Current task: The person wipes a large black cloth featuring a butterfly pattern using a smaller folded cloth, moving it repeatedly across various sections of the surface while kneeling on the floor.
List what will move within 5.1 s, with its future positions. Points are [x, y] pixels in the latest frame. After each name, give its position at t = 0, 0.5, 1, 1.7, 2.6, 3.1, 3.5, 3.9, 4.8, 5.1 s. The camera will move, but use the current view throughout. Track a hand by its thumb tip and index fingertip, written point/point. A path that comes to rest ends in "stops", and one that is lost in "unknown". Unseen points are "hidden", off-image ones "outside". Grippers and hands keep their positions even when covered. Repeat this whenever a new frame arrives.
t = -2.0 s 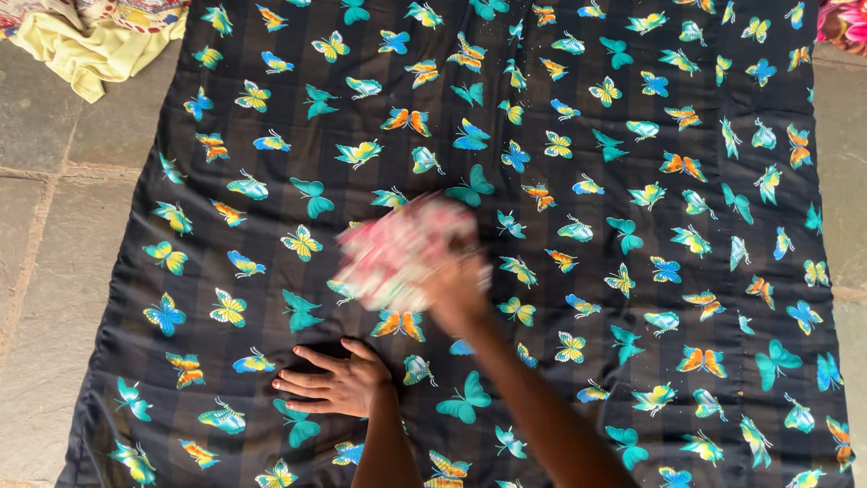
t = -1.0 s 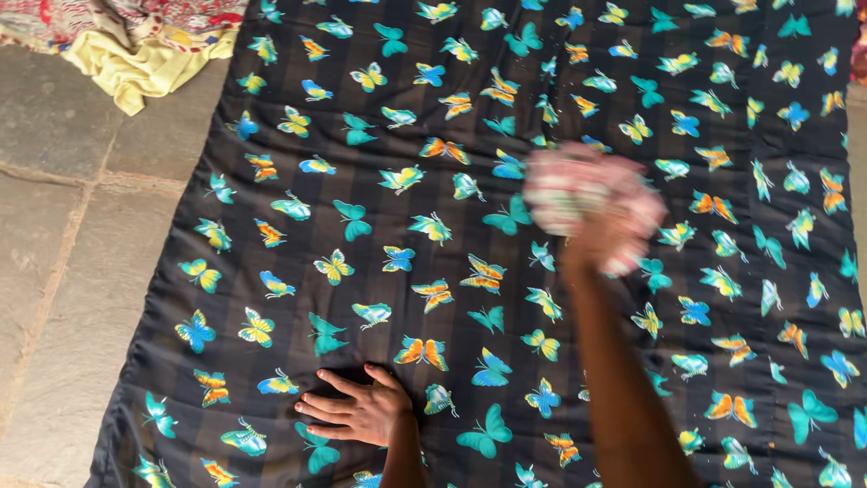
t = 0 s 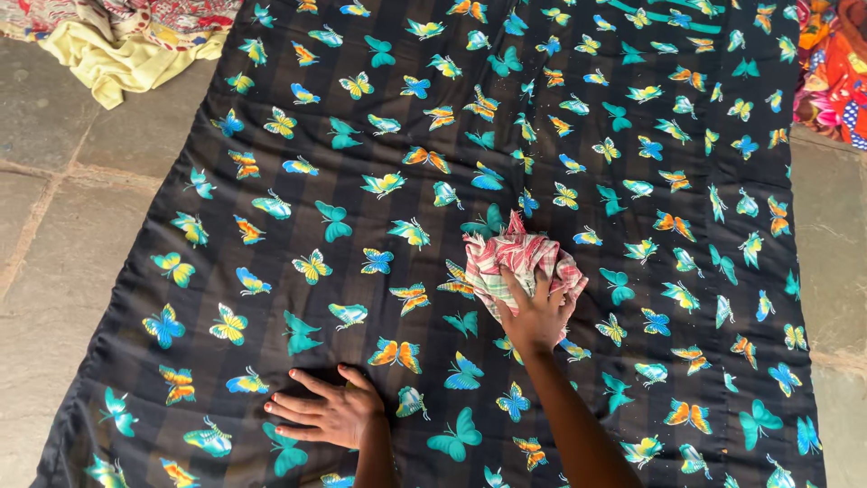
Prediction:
pink and white checked rag: [523, 274] [524, 275] [520, 269] [518, 276] [533, 368] [728, 305] [561, 340] [719, 323] [685, 359] [574, 413]
left hand: [339, 363]/[288, 371] [341, 363]/[290, 370] [341, 361]/[293, 368] [517, 387]/[503, 351] [511, 396]/[492, 358] [518, 390]/[502, 352] stops
right hand: [499, 300]/[506, 269] [499, 301]/[508, 270] [497, 303]/[507, 269] [504, 304]/[504, 273] [525, 409]/[519, 390] [690, 343]/[709, 303] [552, 394]/[550, 345] [680, 348]/[711, 313] [652, 397]/[667, 363] [584, 429]/[575, 398]

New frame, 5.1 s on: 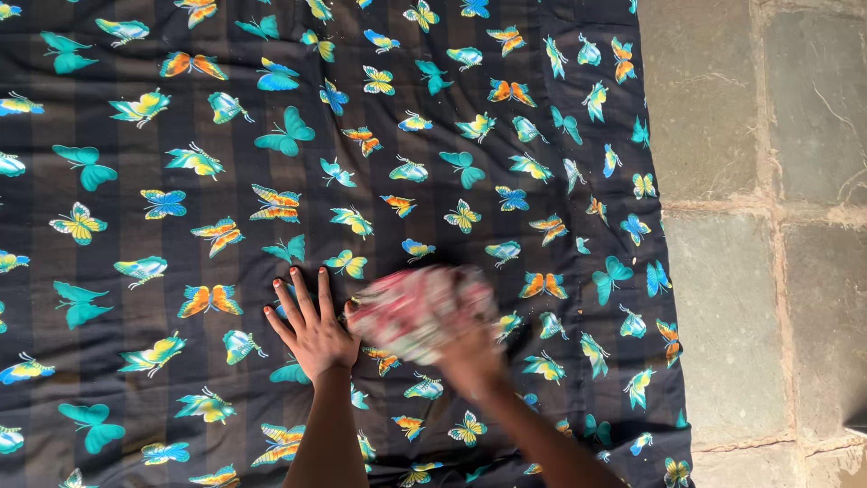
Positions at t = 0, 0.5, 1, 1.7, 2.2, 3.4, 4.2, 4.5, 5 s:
pink and white checked rag: [423, 312] [508, 244] [487, 260] [488, 286] [583, 288] [484, 418] [589, 371] [699, 284] [593, 293]
left hand: [350, 303]/[320, 267] [349, 305]/[321, 270] [348, 304]/[320, 270] [422, 363]/[392, 333] stops
right hand: [438, 325]/[417, 297] [502, 282]/[494, 246] [474, 313]/[469, 270] [476, 330]/[467, 289] [580, 310]/[562, 277] [506, 464]/[502, 449] [585, 399]/[589, 370] [671, 318]/[676, 287] [592, 342]/[576, 304]

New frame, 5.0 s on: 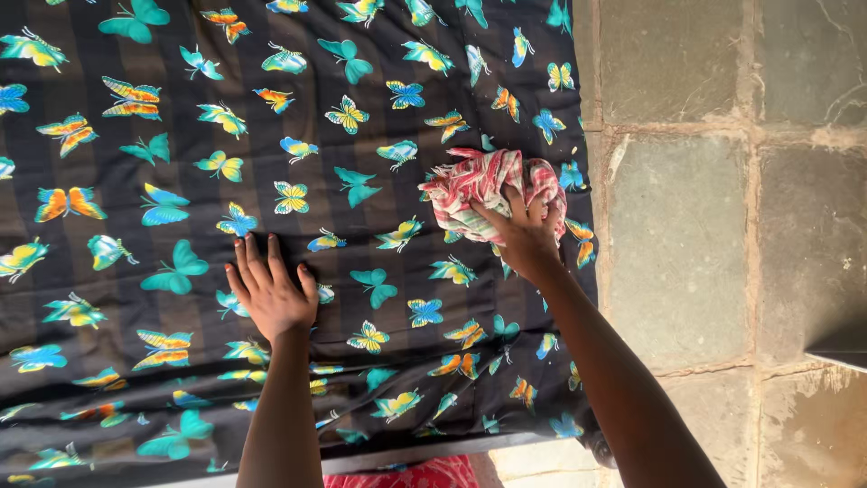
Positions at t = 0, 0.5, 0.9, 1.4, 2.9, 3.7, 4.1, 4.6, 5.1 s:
pink and white checked rag: [494, 194] [494, 192] [496, 228] [537, 291] [453, 230] [428, 162] [524, 116] [600, 61] [494, 176]
left hand: [303, 265]/[270, 236] [484, 300]/[389, 248] [484, 301]/[401, 242] [478, 286]/[397, 229] [482, 301]/[396, 246] [484, 298]/[397, 235] stops
right hand: [497, 248]/[474, 206] [498, 240]/[476, 197] [523, 257]/[485, 238] [540, 338]/[535, 341] [469, 262]/[447, 246] [454, 190]/[442, 178] [535, 171]/[512, 118] [584, 124]/[584, 64] [508, 230]/[482, 189]

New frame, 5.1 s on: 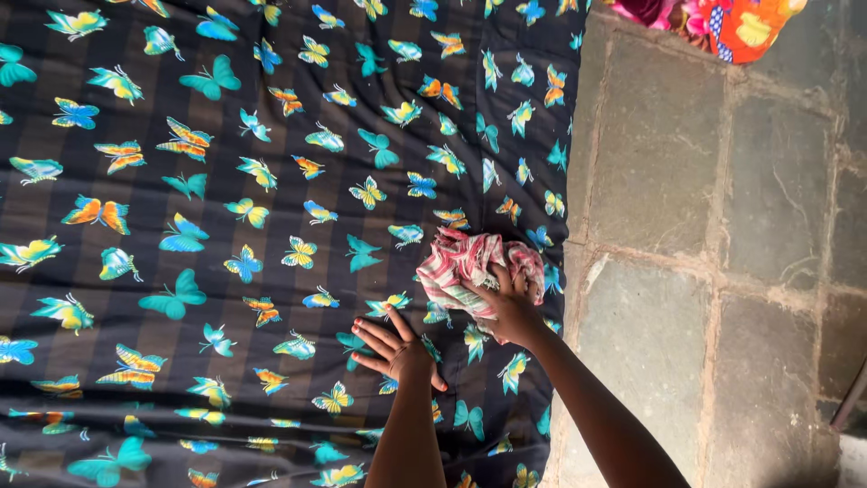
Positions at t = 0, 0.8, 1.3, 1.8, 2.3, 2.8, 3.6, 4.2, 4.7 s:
pink and white checked rag: [480, 274] [478, 273] [479, 268] [478, 262] [477, 260] [475, 260] [439, 120] [361, 256] [358, 225]
left hand: [449, 384]/[379, 308] [452, 388]/[384, 308] [451, 387]/[383, 308] [447, 385]/[383, 304] [449, 383]/[383, 303] [415, 297]/[381, 295] stops
right hand: [482, 324]/[467, 282] [495, 303]/[476, 267] [491, 296]/[466, 253] [486, 288]/[465, 246] [480, 286]/[463, 239] [475, 285]/[462, 237] [449, 125]/[453, 108] [388, 259]/[371, 253] [382, 250]/[367, 228]

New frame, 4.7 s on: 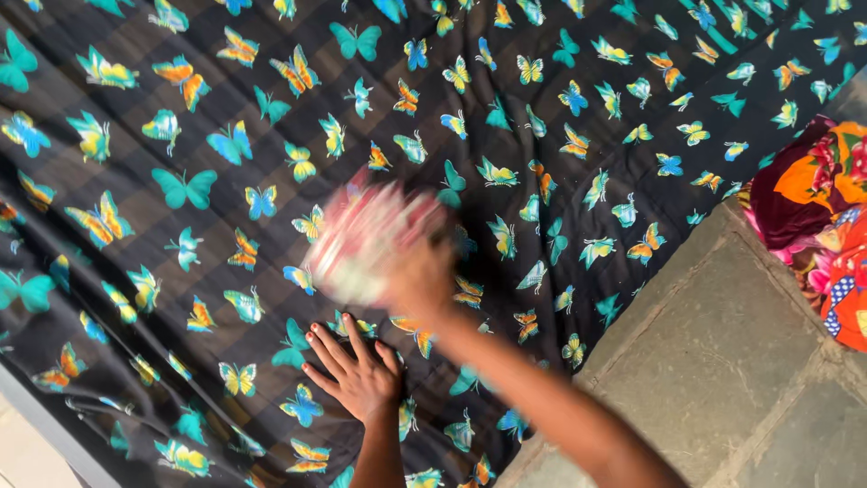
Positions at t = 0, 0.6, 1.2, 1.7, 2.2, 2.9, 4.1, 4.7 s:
pink and white checked rag: [379, 240] [543, 156] [465, 218] [468, 222] [464, 218] [432, 276] [541, 143] [499, 222]
left hand: [377, 343]/[344, 316] [377, 339]/[346, 311] [375, 340]/[343, 312] [376, 337]/[342, 309] [390, 295]/[344, 323] [423, 286]/[382, 294] [426, 274]/[382, 284] [426, 275]/[383, 284]
right hand: [384, 277]/[385, 249] [521, 184]/[514, 146] [460, 266]/[457, 237] [459, 263]/[457, 231] [456, 263]/[454, 237] [445, 301]/[440, 279] [545, 175]/[542, 144] [516, 248]/[503, 222]

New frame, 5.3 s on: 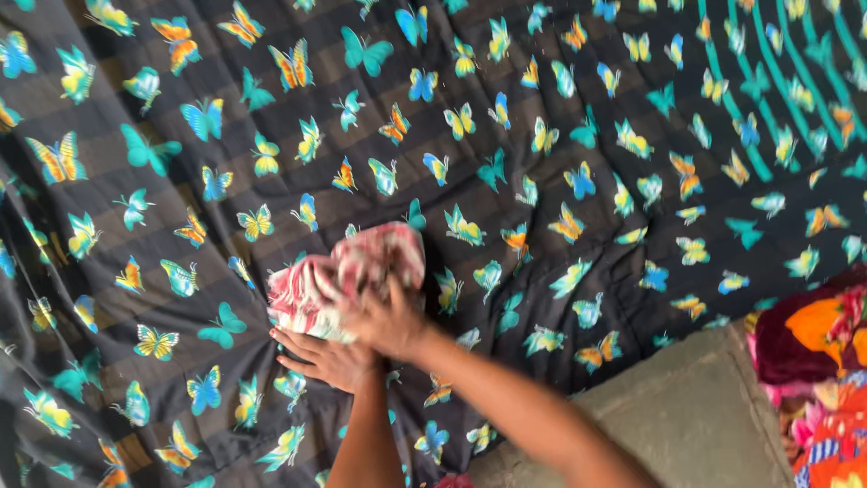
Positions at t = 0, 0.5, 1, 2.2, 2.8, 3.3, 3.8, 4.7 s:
pink and white checked rag: [347, 282] [530, 148] [417, 137] [518, 160] [516, 157] [520, 160] [521, 158] [310, 105]
left hand: [342, 309]/[287, 308] [351, 313]/[295, 310] [350, 313]/[297, 310] [348, 312]/[296, 309] [349, 313]/[296, 309] [385, 216]/[308, 186] [411, 207]/[316, 131] [404, 199]/[332, 145]
right hand: [356, 321]/[351, 311] [510, 184]/[556, 147] [425, 165]/[420, 121] [514, 198]/[497, 152] [514, 195]/[497, 150] [511, 193]/[499, 150] [513, 193]/[501, 148] [323, 146]/[301, 115]

